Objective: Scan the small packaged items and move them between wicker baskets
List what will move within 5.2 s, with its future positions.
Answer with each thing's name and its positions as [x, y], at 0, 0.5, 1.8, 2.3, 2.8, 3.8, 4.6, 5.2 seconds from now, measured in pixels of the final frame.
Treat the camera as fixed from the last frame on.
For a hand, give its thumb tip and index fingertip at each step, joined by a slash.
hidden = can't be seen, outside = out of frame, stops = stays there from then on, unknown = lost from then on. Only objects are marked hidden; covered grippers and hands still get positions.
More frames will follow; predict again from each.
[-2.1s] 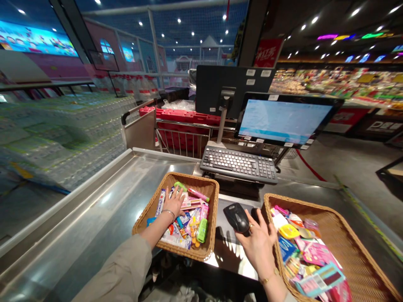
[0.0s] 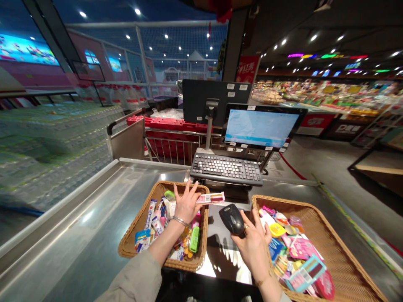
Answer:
black handheld barcode scanner: [232, 220] [233, 220] [234, 220] [234, 221] [240, 222] [270, 231] [308, 241] [330, 250]
long pink and dark red packet: [211, 198] [217, 200] [220, 200] [221, 200] [227, 199] [253, 206] [280, 217] [292, 229]
left hand: [202, 203]/[202, 196] [208, 205]/[208, 198] [210, 203]/[211, 198] [211, 203]/[212, 198] [216, 203]/[218, 196] [242, 207]/[244, 199] [266, 211]/[270, 208] [278, 215]/[280, 215]
right hand: [235, 232]/[234, 228] [237, 233]/[235, 228] [239, 234]/[235, 228] [239, 235]/[236, 228] [245, 236]/[242, 233] [273, 242]/[271, 235] [308, 252]/[308, 242] [329, 256]/[327, 250]

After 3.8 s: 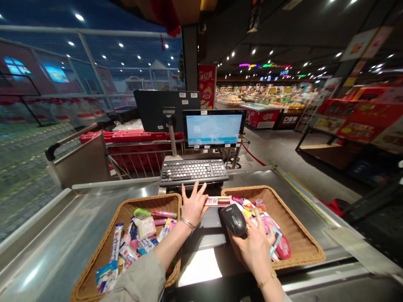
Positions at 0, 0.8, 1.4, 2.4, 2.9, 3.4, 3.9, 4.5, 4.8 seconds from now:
black handheld barcode scanner: [234, 220] [262, 218] [277, 220] [283, 223] [268, 216] [245, 211] [219, 211] [205, 216] [205, 219]
long pink and dark red packet: [218, 201] [241, 204] [252, 212] [254, 214] [247, 217] stops
left hand: [209, 205]/[209, 198] [230, 203]/[232, 199] [241, 204]/[243, 203] [244, 207]/[247, 201] [235, 206]/[235, 197] [213, 208]/[214, 196] [188, 215]/[187, 202] [165, 224]/[164, 211] [165, 240]/[169, 224]
right hand: [236, 229]/[235, 223] [262, 228]/[262, 220] [276, 226]/[276, 221] [281, 228]/[282, 227] [267, 222]/[269, 218] [243, 217]/[245, 213] [218, 219]/[220, 214] [206, 225]/[207, 221] [205, 226]/[206, 222]

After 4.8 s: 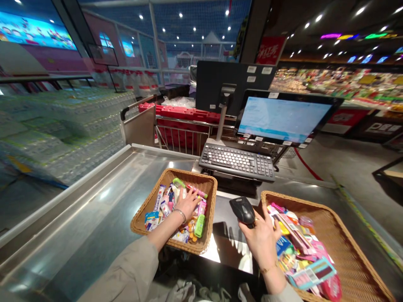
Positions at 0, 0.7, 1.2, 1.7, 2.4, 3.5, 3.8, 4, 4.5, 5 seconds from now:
small lime green packet: [199, 226] [199, 226] [199, 226] [197, 212] [195, 208] [201, 193] [209, 193] [215, 194] [222, 195] [226, 197]
left hand: [196, 213]/[202, 201] [203, 229]/[204, 217] [203, 229]/[200, 219] [193, 202]/[188, 201] [189, 215]/[194, 204] [194, 195]/[196, 193] [202, 195]/[204, 192] [207, 196]/[209, 194] [213, 198]/[213, 197] [213, 197]/[215, 198]
right hand: [243, 219]/[243, 215] [247, 223]/[248, 221] [246, 223]/[247, 220] [245, 223]/[246, 221] [245, 222]/[246, 220] [249, 223]/[248, 219] [249, 222]/[248, 217] [249, 223]/[248, 218] [247, 224]/[245, 219] [244, 228]/[241, 222]

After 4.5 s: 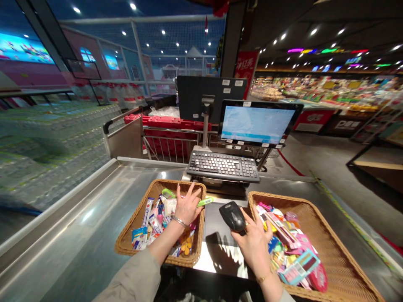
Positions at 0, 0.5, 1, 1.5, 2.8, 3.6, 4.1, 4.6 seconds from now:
black handheld barcode scanner: [233, 217] [227, 220] [230, 218] [233, 217] [275, 229] [305, 235] [311, 233] [315, 235]
small lime green packet: [205, 202] [208, 202] [208, 202] [210, 200] [248, 206] [267, 212] [270, 207] [267, 206]
left hand: [202, 206]/[202, 204] [202, 205]/[204, 205] [202, 204]/[204, 204] [204, 203]/[205, 203] [242, 207]/[243, 205] [261, 207]/[265, 206] [267, 208]/[268, 207] [268, 209]/[268, 205]

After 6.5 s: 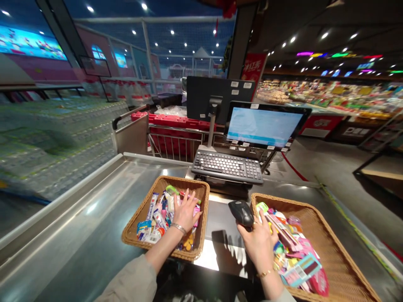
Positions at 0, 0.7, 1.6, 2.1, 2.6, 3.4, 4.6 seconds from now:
black handheld barcode scanner: [241, 213] [232, 213] [235, 214] stops
pale pink and white square pack: [175, 202] [175, 202] [175, 203] [176, 203] [180, 203] [182, 215] [188, 196]
left hand: [200, 211]/[200, 201] [175, 208]/[177, 198] [176, 210]/[174, 196] [178, 211]/[175, 196] [184, 211]/[177, 196] [174, 227]/[181, 205] [185, 203]/[183, 188]
right hand: [241, 223]/[242, 219] [232, 222]/[233, 217] [233, 221]/[236, 219] [235, 222]/[237, 219] stops

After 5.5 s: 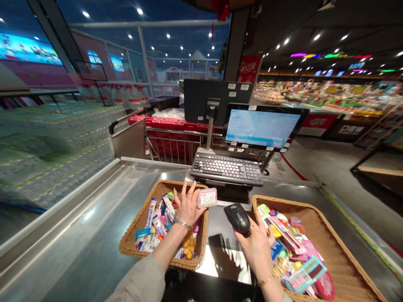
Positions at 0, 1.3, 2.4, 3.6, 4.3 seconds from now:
black handheld barcode scanner: [237, 218] [229, 219] [233, 219] [276, 232] [320, 246]
pale pink and white square pack: [207, 198] [212, 201] [213, 201] [246, 206] [272, 216]
left hand: [206, 207]/[199, 190] [210, 209]/[207, 194] [209, 208]/[208, 193] [239, 211]/[243, 195] [264, 218]/[272, 202]
right hand: [238, 229]/[238, 222] [233, 233]/[228, 225] [237, 233]/[232, 225] [274, 243]/[273, 232] [316, 253]/[314, 248]

